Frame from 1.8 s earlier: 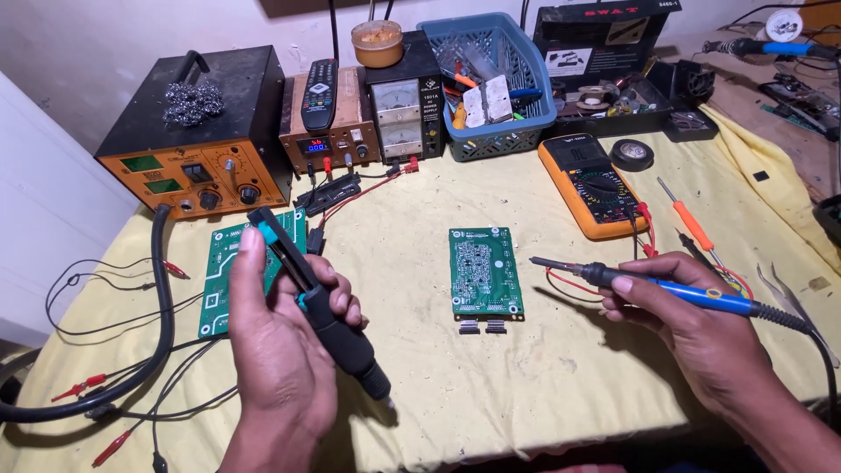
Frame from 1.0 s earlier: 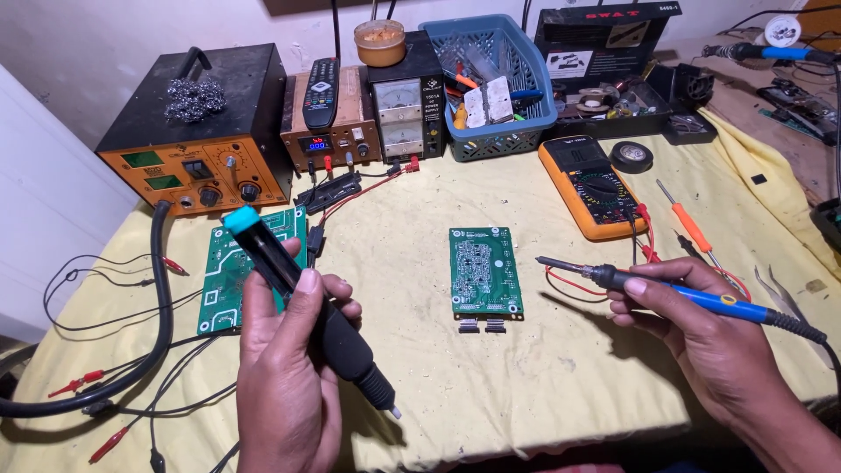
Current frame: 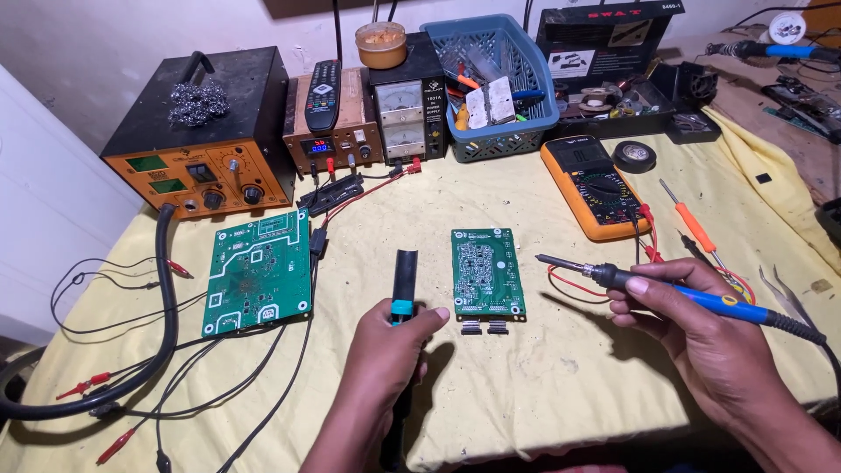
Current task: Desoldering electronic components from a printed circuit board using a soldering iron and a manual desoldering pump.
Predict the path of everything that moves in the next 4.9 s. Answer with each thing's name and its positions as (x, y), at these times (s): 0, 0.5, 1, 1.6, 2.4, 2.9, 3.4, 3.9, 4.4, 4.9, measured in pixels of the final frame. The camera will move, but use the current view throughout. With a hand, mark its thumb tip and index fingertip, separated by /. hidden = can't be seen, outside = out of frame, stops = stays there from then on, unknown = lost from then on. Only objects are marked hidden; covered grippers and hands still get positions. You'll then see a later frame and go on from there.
black and teal desoldering pump: (399, 348) (423, 337) (427, 336) (388, 310) (404, 312) (405, 314) (406, 311) stops
blue soldering iron with black collar: (660, 288) (665, 293) (663, 295) (666, 295) (645, 299) (614, 289) (607, 288) stops
small green circuit board: (488, 273) (488, 273) (488, 273) (477, 288) (476, 291) stops
left hand: (443, 309)/(432, 319) (455, 303)/(453, 301) (464, 303)/(457, 300) (413, 274)/(412, 278) (427, 300)/(428, 291) stops
right hand: (633, 285)/(633, 274) (637, 289)/(637, 280) (636, 290)/(636, 281) (640, 292)/(639, 282) (619, 297)/(623, 285) (582, 284)/(588, 277) (573, 283)/(577, 278) (564, 281)/(566, 277) (566, 279)/(568, 276) (574, 276)/(576, 273)

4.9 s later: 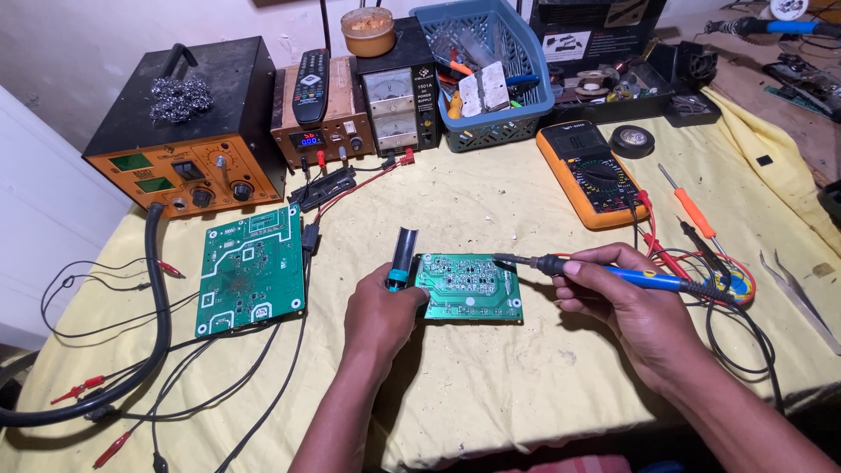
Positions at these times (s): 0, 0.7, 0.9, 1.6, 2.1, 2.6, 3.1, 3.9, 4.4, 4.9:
black and teal desoldering pump: (396, 301) (384, 288) (383, 288) (372, 276) (385, 301) (386, 296) (385, 296) (385, 284) stops
blue soldering iron with black collar: (601, 272) (656, 259) (656, 260) (649, 261) (607, 278) (579, 269) (578, 267) (578, 261) (576, 262) (575, 252)
small green circuit board: (468, 288) (463, 276) (464, 276) (447, 275) (458, 282) stops
left hand: (419, 294)/(423, 289) (408, 282)/(403, 263) (407, 280)/(401, 262) (401, 272)/(403, 267) (410, 287)/(409, 296) (408, 287)/(409, 292) (409, 285)/(410, 291) (408, 292)/(408, 284) stops
right hand: (569, 268)/(572, 264) (631, 252)/(633, 245) (631, 253)/(631, 246) (624, 254)/(625, 249) (573, 274)/(577, 267) (545, 268)/(550, 264) (545, 264)/(553, 261) (544, 259)/(547, 258) (540, 264)/(548, 257) (541, 256)/(544, 254)

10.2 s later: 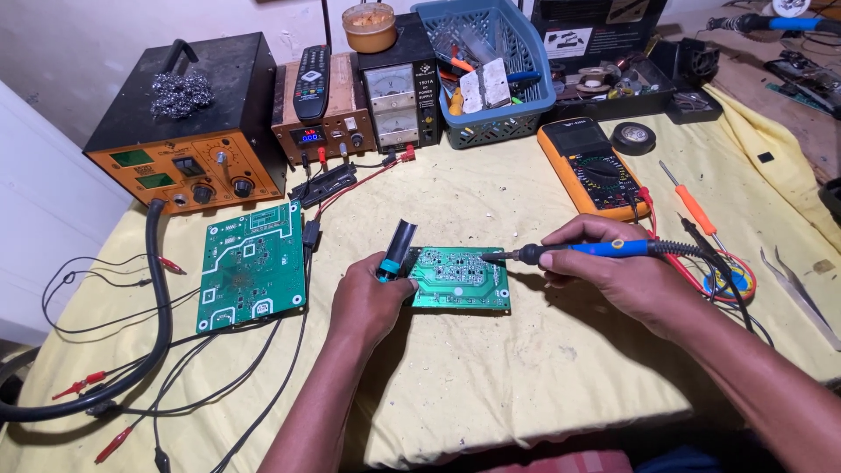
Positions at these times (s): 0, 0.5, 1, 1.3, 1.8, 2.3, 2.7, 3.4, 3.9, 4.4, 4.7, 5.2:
black and teal desoldering pump: (388, 279) (387, 280) (389, 283) (389, 283) (390, 280) (389, 280) (390, 279) (401, 279) (408, 292) (417, 321) (390, 307) (390, 321)
blue soldering iron with black collar: (574, 250) (570, 252) (576, 255) (573, 257) (572, 242) (570, 242) (569, 240) (612, 250) (603, 258) (592, 266) (598, 269) (594, 261)
left hand: (406, 288)/(406, 271) (406, 288)/(403, 272) (411, 291)/(406, 265) (413, 290)/(404, 260) (413, 287)/(421, 269) (410, 294)/(417, 277) (413, 291)/(418, 277) (444, 268)/(403, 290) (441, 275)/(412, 282) (448, 291)/(423, 276) (412, 260)/(401, 264) (421, 287)/(414, 292)
right hand: (541, 263)/(540, 247) (539, 265)/(536, 246) (545, 263)/(545, 245) (541, 266)/(541, 249) (542, 253)/(542, 246) (540, 259)/(537, 242) (540, 261)/(536, 242) (582, 252)/(584, 239) (568, 257)/(576, 248) (557, 264)/(566, 260) (564, 266)/(572, 258) (560, 258)/(566, 253)

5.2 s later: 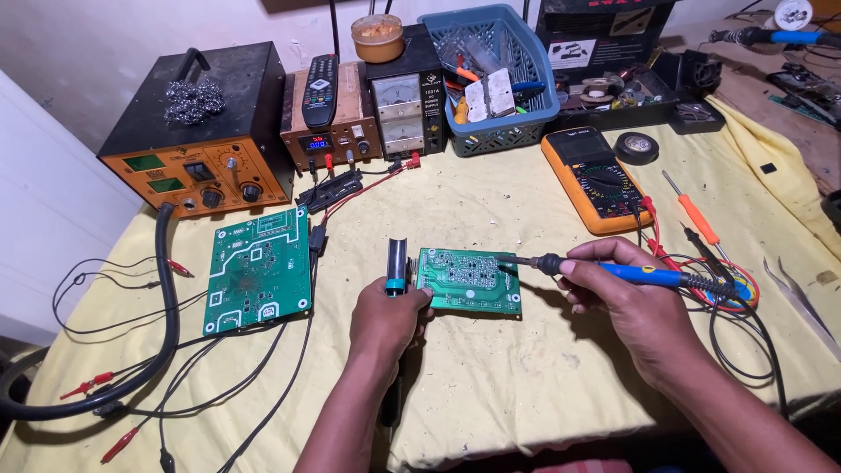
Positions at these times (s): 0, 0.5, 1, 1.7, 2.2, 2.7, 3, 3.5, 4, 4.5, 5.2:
black and teal desoldering pump: (394, 326) (403, 335) (403, 334) (407, 332) (399, 309) (413, 310) (416, 313) (420, 310) (420, 304) stops
blue soldering iron with black collar: (598, 269) (585, 267) (578, 264) (568, 266) (582, 255) (565, 260) (560, 260) (554, 255) (544, 235) (543, 232) (544, 239)
left hand: (426, 293)/(419, 297) (434, 305)/(434, 309) (437, 306)/(428, 303) (438, 310)/(432, 304) (429, 294)/(418, 301) (440, 303)/(431, 305) (441, 310)/(436, 306) (448, 312)/(445, 302) (447, 313)/(444, 298) (447, 312)/(445, 296) (446, 314)/(445, 305)
right hand: (564, 266)/(569, 261) (552, 265)/(555, 260) (545, 262)/(548, 257) (528, 268)/(536, 258) (543, 254)/(549, 244) (527, 261)/(532, 255) (524, 262)/(527, 256) (520, 259)/(523, 257) (514, 248)/(517, 247) (514, 246)/(515, 245) (516, 254)/(517, 248)

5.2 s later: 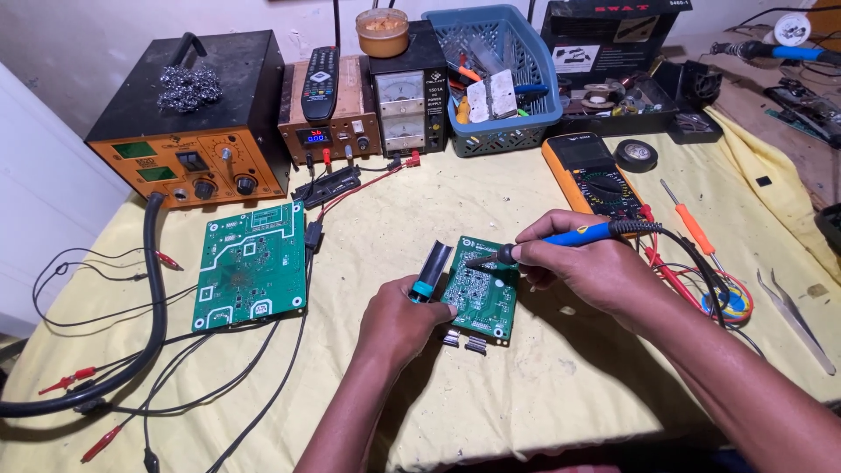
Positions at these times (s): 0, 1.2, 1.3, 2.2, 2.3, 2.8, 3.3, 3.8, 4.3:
black and teal desoldering pump: (417, 302) (360, 225) (363, 224) (381, 218) (382, 219) (391, 205) (328, 293) (347, 270) (376, 328)
blue soldering iron with black collar: (545, 243) (547, 247) (546, 247) (542, 247) (542, 248) (558, 240) (649, 247) (650, 256) (646, 255)
left hand: (443, 316)/(442, 307) (347, 203)/(343, 199) (347, 201)/(344, 199) (372, 197)/(369, 201) (374, 199)/(372, 201) (388, 183)/(383, 178) (276, 215)/(331, 246) (321, 223)/(327, 223) (358, 269)/(372, 262)
right hand: (517, 257)/(517, 252) (515, 261)/(515, 253) (516, 262)/(516, 253) (512, 261)/(512, 251) (513, 262)/(513, 252) (526, 249)/(525, 241) (617, 240)/(616, 237) (619, 249)/(618, 245) (618, 249)/(618, 243)

